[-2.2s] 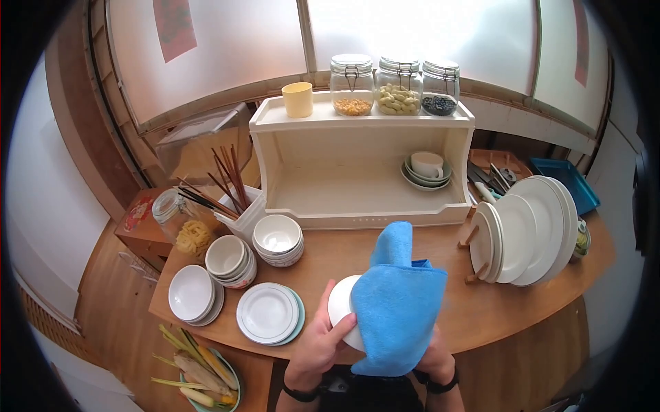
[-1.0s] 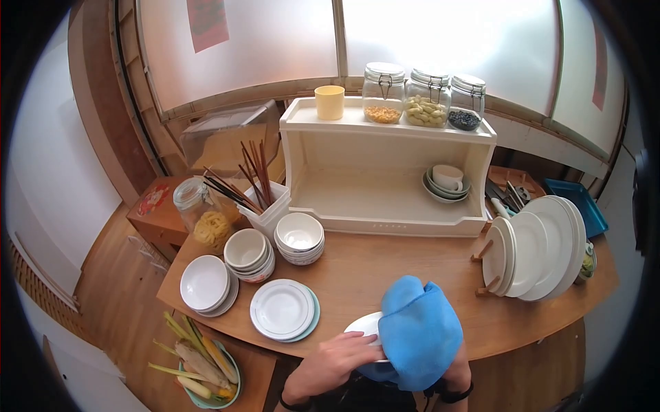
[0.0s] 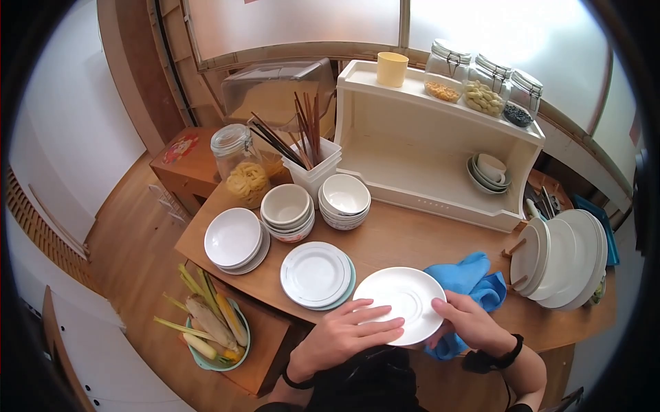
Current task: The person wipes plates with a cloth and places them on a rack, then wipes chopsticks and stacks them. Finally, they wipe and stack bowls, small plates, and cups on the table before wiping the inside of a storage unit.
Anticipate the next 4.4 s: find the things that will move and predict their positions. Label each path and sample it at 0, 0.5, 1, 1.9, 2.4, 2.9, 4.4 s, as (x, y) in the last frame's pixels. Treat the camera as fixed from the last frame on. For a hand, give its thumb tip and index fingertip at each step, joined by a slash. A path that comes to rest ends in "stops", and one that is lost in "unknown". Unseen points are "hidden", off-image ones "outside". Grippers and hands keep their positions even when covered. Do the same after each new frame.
white saucer: (399, 306) (401, 274) (395, 276) (395, 276) (394, 276) (393, 277) hidden
stack of small plates: (317, 275) (317, 275) (323, 274) (324, 272) (322, 273) (323, 276) (385, 281)
left hand: (381, 337)/(398, 328) (280, 288)/(273, 278) (301, 286)/(296, 277) (306, 279)/(294, 272) (312, 285)/(297, 268) (312, 287)/(302, 269) (369, 288)/(353, 260)
right hand: (435, 306)/(424, 304) (424, 280)/(418, 273) (417, 281)/(412, 277) (412, 292)/(412, 281) (412, 292)/(413, 278) (411, 292)/(414, 277) (409, 290)/(410, 271)

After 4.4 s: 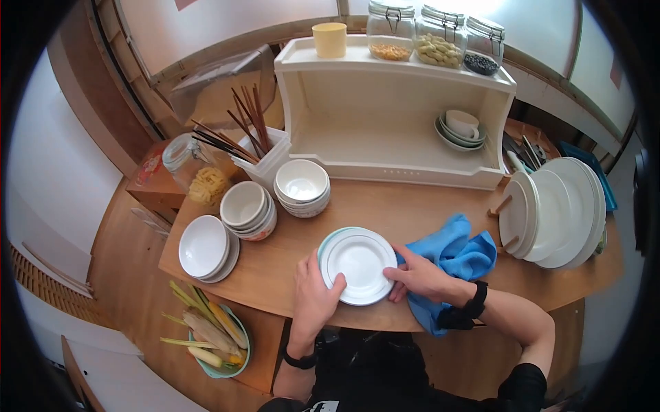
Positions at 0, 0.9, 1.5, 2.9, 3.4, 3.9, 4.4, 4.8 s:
blue cloth: (454, 257) (454, 257) (454, 257) (454, 257) (454, 257) (447, 274) (449, 267) (413, 267)
stack of small plates: (357, 266) (336, 268) (291, 264) (284, 263) stops
white cup with handle: (462, 124) (462, 124) (462, 124) (468, 120) (415, 157) (344, 262) (366, 279) (388, 305)
left hand: (341, 276)/(319, 249) (317, 280)/(288, 259) (317, 298)/(270, 253) (337, 278)/(317, 246) (385, 268)/(361, 232) (370, 304)/(323, 239) (384, 314)/(352, 246) (401, 328)/(388, 261)
right hand: (385, 271)/(385, 249) (361, 277)/(355, 263) (326, 274)/(322, 253) (478, 120)/(486, 125) (445, 158)/(442, 171) (428, 291)/(450, 268) (482, 272)/(478, 273) (381, 338)/(395, 301)

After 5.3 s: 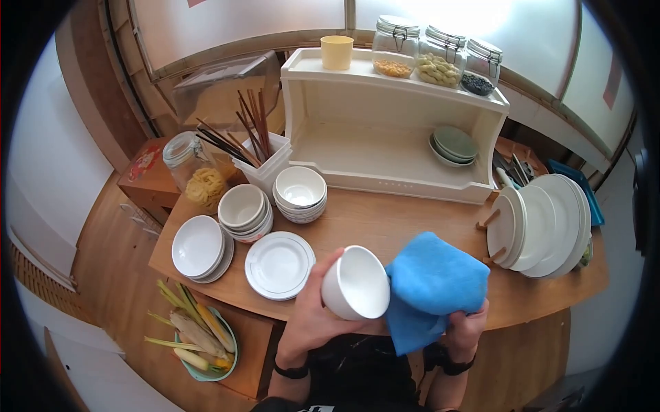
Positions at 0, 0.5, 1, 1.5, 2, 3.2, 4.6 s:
blue cloth: (434, 285) (421, 297) (424, 287) (424, 289) (429, 277) stops
white cup with handle: (357, 283) (385, 309) (386, 295) (378, 279) (343, 279) (362, 220) (357, 195)
left hand: (374, 328)/(345, 253) (397, 337)/(371, 274) (397, 323)/(370, 258) (393, 317)/(352, 254) (362, 305)/(315, 247) (381, 312)/(349, 259) (389, 309)/(384, 267)
right hand: (441, 325)/(444, 296) (416, 302)/(418, 265) (419, 295)/(438, 267) (411, 302)/(416, 277) (442, 289)/(442, 269) (387, 215)/(396, 226) (458, 159)/(457, 159)

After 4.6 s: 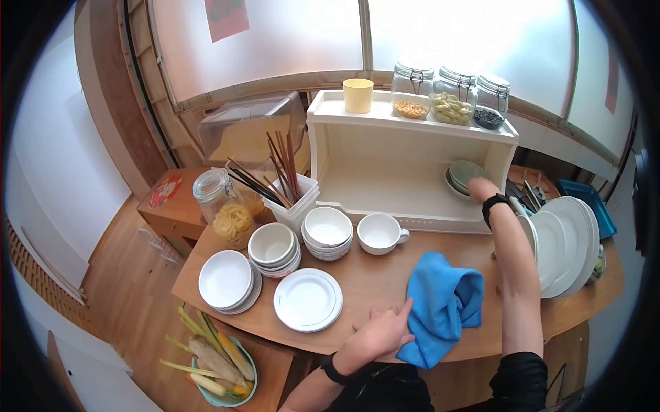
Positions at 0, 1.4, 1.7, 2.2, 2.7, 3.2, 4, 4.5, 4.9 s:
blue cloth: (441, 305) (441, 305) (441, 305) (441, 305) (440, 308) (463, 313) (473, 311) (488, 320) (484, 317)
pale green bowl: (467, 174) (467, 179) (467, 180) (419, 306) (402, 294) (448, 314) (463, 325) (457, 323) (426, 296)
left hand: (411, 338)/(406, 300) (413, 336)/(406, 303) (413, 338)/(407, 301) (376, 306)/(382, 277) (362, 316)/(336, 267) (416, 327)/(401, 288) (420, 338)/(407, 290) (421, 330)/(413, 291) (387, 310)/(381, 288)
right hand: (473, 193)/(472, 193) (468, 177)/(469, 181) (465, 176)/(465, 181) (422, 325)/(419, 317) (437, 323)/(453, 310) (430, 352)/(433, 330) (441, 327)/(461, 300) (456, 315)/(473, 296) (465, 316)/(474, 297)

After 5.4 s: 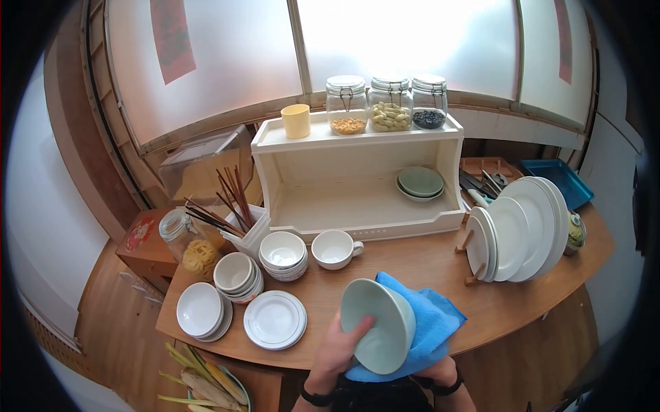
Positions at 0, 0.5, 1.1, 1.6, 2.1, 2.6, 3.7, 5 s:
blue cloth: (425, 324) (421, 325) (422, 305) (416, 306) (434, 300) (430, 290) stops
pale green bowl: (377, 325) (371, 337) (379, 305) (374, 302) (339, 293) (356, 305) (347, 290) (347, 290)
left hand: (371, 318)/(369, 305) (381, 341)/(385, 327) (362, 328)/(349, 297) (354, 323)/(339, 292) (318, 316)/(299, 291) (333, 321)/(320, 303) (355, 330)/(330, 303) (358, 342)/(347, 311)
right hand: (382, 359)/(397, 310) (393, 347)/(403, 311) (392, 327)/(393, 304) (403, 332)/(397, 325) (449, 317)/(449, 308) (391, 327)/(386, 316) (381, 272)/(380, 270) (418, 184)/(419, 186)

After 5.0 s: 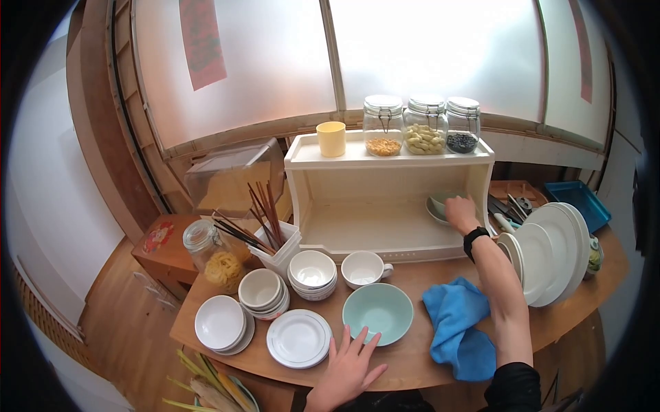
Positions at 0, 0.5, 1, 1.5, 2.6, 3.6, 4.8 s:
blue cloth: (458, 327) (458, 327) (458, 327) (465, 327) (469, 346) (464, 357) (459, 341)
pale green bowl: (447, 203) (416, 259) (380, 321) (417, 332) (459, 353) (439, 341) (389, 306)
left hand: (385, 365)/(376, 334) (374, 344)/(365, 312) (373, 354)/(354, 320) (415, 357)/(382, 314) (440, 379)/(441, 337) (430, 374)/(436, 355) (370, 339)/(386, 327)
right hand: (449, 208)/(449, 210) (434, 297)/(427, 294) (439, 362)/(462, 327) (444, 367)/(451, 348) (473, 344)/(461, 329) (434, 375)/(456, 334) (440, 346)/(451, 338)

